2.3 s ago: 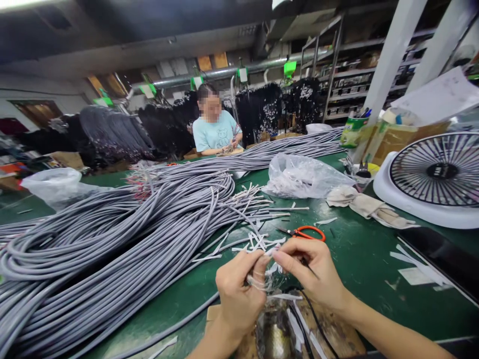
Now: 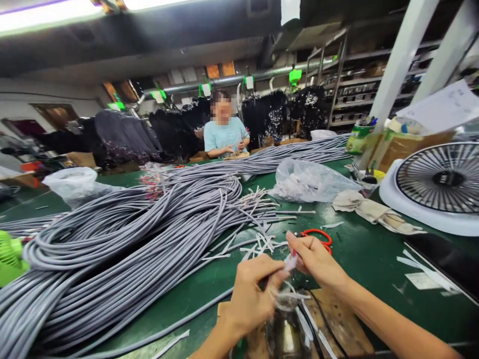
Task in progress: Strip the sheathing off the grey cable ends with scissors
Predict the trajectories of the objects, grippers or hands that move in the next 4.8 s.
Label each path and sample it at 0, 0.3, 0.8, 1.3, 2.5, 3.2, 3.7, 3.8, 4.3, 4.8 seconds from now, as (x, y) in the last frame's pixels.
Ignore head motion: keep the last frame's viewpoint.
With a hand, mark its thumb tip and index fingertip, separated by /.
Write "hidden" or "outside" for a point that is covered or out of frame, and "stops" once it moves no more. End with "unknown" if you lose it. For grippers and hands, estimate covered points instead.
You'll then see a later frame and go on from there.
red-handled scissors: (313, 237) (313, 237) (313, 237) (313, 237) (313, 237) (306, 238) (302, 254) (294, 257) (283, 254) (281, 229)
grey cable with stripped end: (213, 302) (212, 305) (212, 305) (220, 302) (195, 319) (202, 319) (184, 332) (182, 334) (180, 334) (198, 314)
left hand: (287, 270)/(293, 271) (266, 254)/(270, 248) (278, 261)/(284, 264) (295, 278)/(296, 282) (262, 253)/(273, 241) (267, 243)/(265, 238) (255, 239)/(260, 247) (253, 239)/(258, 249) (254, 240)/(257, 252) (259, 250)/(260, 245)
right hand: (291, 232)/(303, 259) (287, 245)/(287, 264) (291, 249)/(294, 260) (293, 245)/(295, 253) (285, 260)/(295, 271) (311, 251)/(305, 249) (305, 249)/(301, 242) (296, 253)/(293, 246) (286, 250)/(290, 258) (261, 236)/(275, 235)

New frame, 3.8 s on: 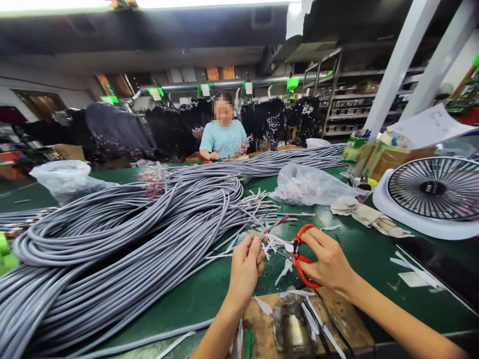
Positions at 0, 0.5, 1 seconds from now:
red-handled scissors: (300, 253) (291, 250) (293, 225)
grey cable with stripped end: (198, 326) (195, 325) (212, 307)
left hand: (264, 235)/(266, 245) (264, 236)/(265, 248) (268, 246)/(269, 242)
right hand: (301, 250)/(298, 244) (292, 247)/(295, 255) (273, 232)/(284, 231)

